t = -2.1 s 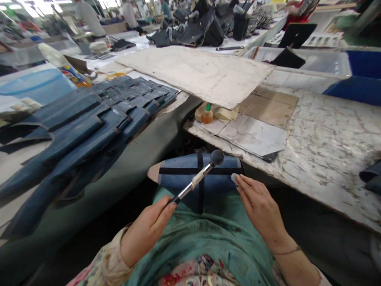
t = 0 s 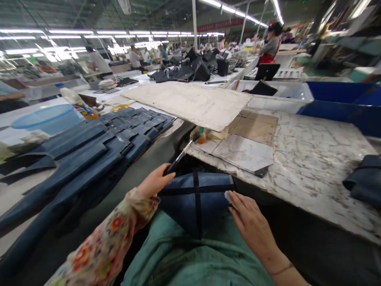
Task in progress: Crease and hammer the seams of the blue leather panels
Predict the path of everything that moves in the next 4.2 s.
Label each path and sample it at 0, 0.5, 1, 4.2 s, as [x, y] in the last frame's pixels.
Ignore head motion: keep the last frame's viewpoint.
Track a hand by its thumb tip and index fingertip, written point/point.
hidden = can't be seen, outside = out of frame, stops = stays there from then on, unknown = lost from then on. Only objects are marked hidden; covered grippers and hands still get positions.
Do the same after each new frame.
small mallet with metal shaft: [181, 155] [199, 132] stops
grey-tipped creasing tool: [229, 196] [229, 197] [232, 184] [204, 175]
blue leather panel: [68, 181] [68, 181] [68, 181] [76, 168]
left hand: [176, 172]/[175, 168] [188, 151]/[188, 148] [153, 192]/[153, 187] [85, 151]/[88, 158]
right hand: [232, 208]/[229, 193] [233, 208]/[230, 192] [231, 190]/[229, 179] [204, 182]/[199, 178]

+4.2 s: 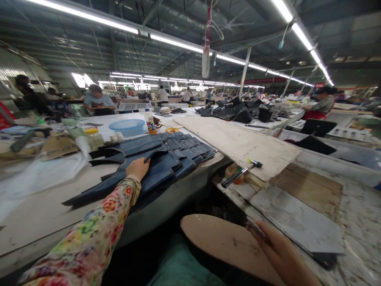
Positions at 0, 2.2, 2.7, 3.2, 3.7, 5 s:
grey-tipped creasing tool: [254, 226] hidden [310, 190] [304, 239] [298, 260] outside
blue leather panel: [143, 171] [212, 155] [226, 213] [246, 260] [253, 274] [239, 249]
left hand: [150, 159]/[147, 164] [172, 122]/[171, 111] [163, 198]/[162, 189] [192, 243]/[198, 223] [227, 234]/[232, 223] [284, 269]/[287, 258]
right hand: [255, 236]/[246, 227] [282, 186]/[279, 179] [279, 190]/[300, 208] [295, 243]/[306, 248] [296, 263]/[286, 245] outside/[293, 279]

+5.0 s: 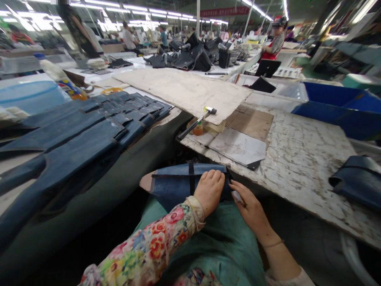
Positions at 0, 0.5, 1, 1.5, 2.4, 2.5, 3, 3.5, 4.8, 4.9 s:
grey-tipped creasing tool: [237, 196] [240, 176] [225, 175] [202, 176] [196, 179] [196, 179] [194, 178] [192, 173] [170, 177] [166, 178]
left hand: [222, 183]/[225, 176] [228, 183]/[228, 180] [214, 185]/[218, 176] [195, 184]/[199, 177] [184, 190]/[186, 180] [186, 187]/[187, 180] [186, 189]/[192, 180] [188, 187]/[192, 180] [163, 190]/[168, 180] [157, 191]/[163, 180]
right hand: [235, 197]/[228, 186] [243, 184]/[240, 171] [230, 181]/[226, 174] [204, 183]/[201, 176] [200, 183]/[195, 179] [200, 182]/[195, 180] [199, 183]/[193, 179] [197, 178]/[189, 173] [175, 183]/[169, 179] [170, 184]/[163, 180]

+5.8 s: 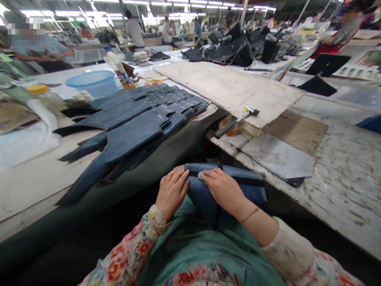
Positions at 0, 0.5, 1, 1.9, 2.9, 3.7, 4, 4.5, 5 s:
small mallet with metal shaft: [236, 122] [236, 122] [236, 122] [236, 122] [211, 171] [208, 191] [218, 189] [252, 183] [237, 192]
grey-tipped creasing tool: [201, 175] [218, 183] [209, 181] [231, 184] [248, 204] [251, 207] [252, 210] stops
blue leather panel: [219, 192] [206, 189] [207, 189] [226, 191] stops
left hand: [188, 182]/[189, 172] [176, 180]/[177, 171] [176, 180]/[177, 171] [223, 143]/[224, 135] [201, 188]/[197, 192] [194, 207]/[194, 209] [204, 205]/[203, 206] [232, 197]/[226, 203] [218, 205]/[212, 213]
right hand: [207, 182]/[199, 176] [223, 190]/[216, 183] [214, 186]/[208, 182] [239, 192]/[230, 183] [257, 210]/[250, 197] [257, 210]/[252, 199] [259, 214]/[253, 200] stops

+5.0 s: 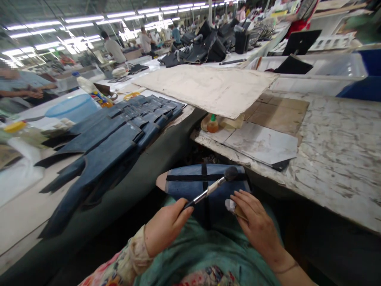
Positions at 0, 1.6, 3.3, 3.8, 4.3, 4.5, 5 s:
small mallet with metal shaft: [208, 191] [216, 112] hidden [209, 118] stops
grey-tipped creasing tool: [231, 207] [232, 201] hidden [263, 100] [190, 145] [178, 153] [119, 146]
blue leather panel: [205, 191] [207, 191] [248, 101] hidden hidden hidden hidden
blue leather panel: [101, 155] [101, 155] [101, 155] [105, 157] [115, 150] [114, 150] [113, 154]
left hand: [191, 208]/[189, 216] [205, 127]/[207, 121] unknown

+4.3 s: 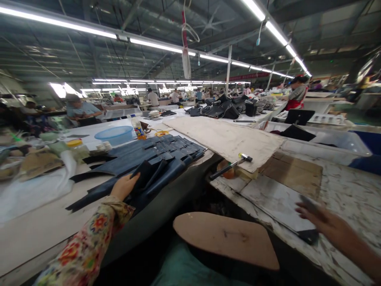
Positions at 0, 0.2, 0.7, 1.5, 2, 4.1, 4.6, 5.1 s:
grey-tipped creasing tool: [220, 191] [204, 195] [151, 177] [149, 182] hidden [258, 173] [265, 170] [272, 166]
blue leather panel: [140, 179] [139, 178] [135, 182] [132, 171] [138, 177] [201, 199] [201, 171] [203, 176]
left hand: [138, 172]/[137, 178] [141, 175]/[140, 180] [141, 177]/[140, 184] [132, 155]/[128, 159] [144, 167]/[140, 170] [146, 205]/[147, 196] [142, 193]/[142, 184] [147, 195]/[147, 186]

